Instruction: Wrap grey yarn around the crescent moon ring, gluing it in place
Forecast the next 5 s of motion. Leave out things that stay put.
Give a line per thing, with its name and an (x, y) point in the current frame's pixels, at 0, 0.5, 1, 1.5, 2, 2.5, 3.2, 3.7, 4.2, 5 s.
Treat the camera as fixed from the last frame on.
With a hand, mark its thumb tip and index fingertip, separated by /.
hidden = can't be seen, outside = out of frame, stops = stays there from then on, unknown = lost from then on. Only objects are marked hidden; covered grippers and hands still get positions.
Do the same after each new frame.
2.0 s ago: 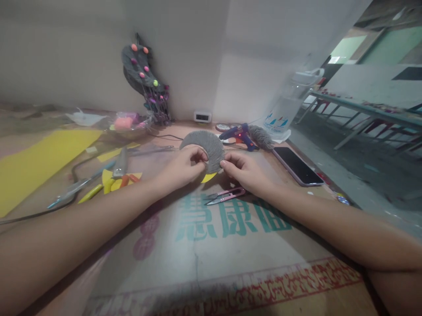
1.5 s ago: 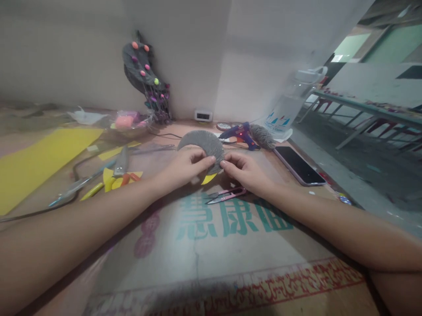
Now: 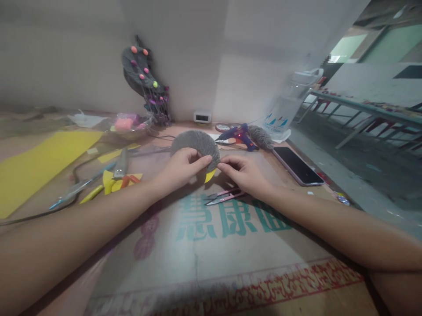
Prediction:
grey yarn-wrapped crescent moon: (200, 141) (197, 139) (197, 139) (201, 142) (194, 138) (193, 138) (194, 138) (191, 140) (192, 140) (198, 143)
pink thread snips: (224, 196) (224, 196) (224, 196) (224, 196) (224, 196) (217, 197) (231, 165) (240, 182) (251, 211) (223, 171)
left hand: (213, 157)/(200, 170) (211, 153)/(200, 167) (211, 153)/(201, 168) (214, 158)/(203, 171) (207, 150)/(197, 166) (205, 148)/(197, 165) (205, 151)/(195, 166) (203, 150)/(194, 166) (204, 150)/(194, 166) (211, 158)/(198, 173)
right hand: (216, 165)/(216, 171) (217, 160)/(217, 161) (214, 166)/(213, 167) (216, 166)/(217, 172) (233, 148)/(235, 150) (216, 202)/(210, 197) (224, 168)/(221, 159) (239, 185)/(228, 199) (235, 192)/(241, 216) (223, 174)/(215, 168)

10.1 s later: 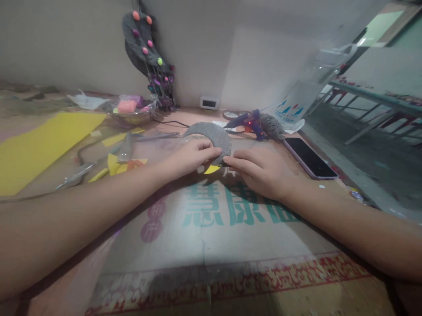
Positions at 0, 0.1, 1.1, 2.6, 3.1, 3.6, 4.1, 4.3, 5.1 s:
grey yarn-wrapped crescent moon: (212, 132) (212, 132) (212, 132) (212, 132) (212, 131) (209, 127) (199, 122) (200, 124) (205, 125)
pink thread snips: (231, 164) (231, 164) (232, 164) (228, 168) (230, 167) (234, 179) (239, 153) (239, 160) (239, 195)
left hand: (222, 150)/(208, 161) (222, 150)/(209, 161) (223, 150)/(209, 161) (224, 150)/(210, 163) (224, 150)/(210, 163) (220, 143)/(206, 159) (210, 134)/(200, 151) (211, 137)/(201, 153) (217, 143)/(207, 156)
right hand: (237, 166)/(224, 162) (237, 166)/(224, 163) (241, 163)/(227, 162) (233, 171)/(220, 164) (233, 173)/(219, 166) (235, 184)/(225, 172) (234, 156)/(231, 152) (230, 175)/(229, 175) (230, 161)/(224, 150)

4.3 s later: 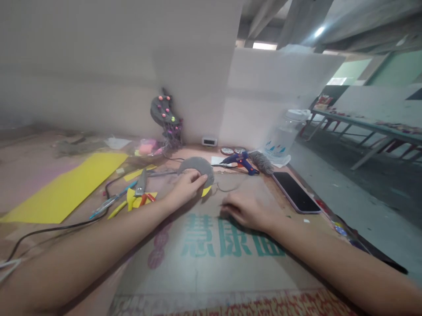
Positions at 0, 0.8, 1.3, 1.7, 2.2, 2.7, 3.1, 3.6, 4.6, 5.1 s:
grey yarn-wrapped crescent moon: (200, 165) (203, 167) (202, 168) (199, 163) (198, 162) (199, 163) (200, 165) (200, 165) (202, 176) (197, 162)
pink thread snips: (231, 194) (230, 227) stops
left hand: (208, 175)/(199, 188) (212, 181)/(204, 191) (213, 182)/(203, 191) (210, 176)/(200, 190) (209, 175)/(200, 188) (210, 177)/(201, 189) (212, 179)/(203, 190) (211, 177)/(203, 188) (213, 179)/(209, 190) (207, 171)/(201, 184)
right hand: (223, 209)/(222, 208) (223, 195)/(219, 185) (219, 200)/(214, 192) (217, 183)/(218, 185) (215, 183)/(217, 188) (213, 188)/(215, 185) (214, 187)/(217, 189) (220, 177)/(217, 178) (223, 187)/(226, 188) (240, 164)/(247, 172)

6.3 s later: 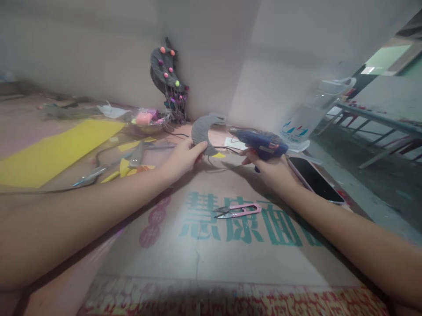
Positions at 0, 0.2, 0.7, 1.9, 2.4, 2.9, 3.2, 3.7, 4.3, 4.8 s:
blue hot glue gun: (260, 142) (250, 151) (244, 157) stops
right hand: (246, 150)/(245, 155) (241, 160)/(243, 169) (237, 164)/(239, 174) (235, 165)/(240, 175) (236, 162)/(245, 174) (235, 162)/(239, 169) (234, 162)/(236, 163) (235, 162)/(236, 161) (236, 160)/(236, 156) (236, 159)/(235, 158)

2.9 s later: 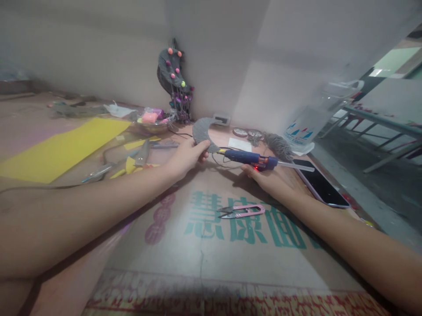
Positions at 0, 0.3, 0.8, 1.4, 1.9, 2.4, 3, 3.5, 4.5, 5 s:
grey yarn-wrapped crescent moon: (200, 130) (200, 130) (200, 130) (200, 130) (200, 131) (204, 134) (214, 142) (211, 138) (216, 134) (217, 134)
blue hot glue gun: (248, 158) (248, 158) (248, 158) (248, 156) (248, 156) (273, 129) (257, 138) (260, 138) stops
left hand: (210, 142)/(207, 149) (210, 142)/(207, 149) (210, 142)/(207, 149) (210, 143)/(207, 150) (211, 143)/(208, 150) (213, 145)/(207, 153) (221, 154)/(219, 153) (217, 145)/(217, 148) (224, 163)/(220, 151) (219, 148)/(218, 152)
right hand: (239, 163)/(243, 170) (238, 163)/(240, 164) (239, 163)/(240, 163) (240, 161)/(240, 157) (240, 160)/(239, 159) (262, 138)/(262, 139) (261, 147)/(262, 140) (250, 153)/(249, 158) (242, 161)/(240, 165) (239, 164)/(237, 168)

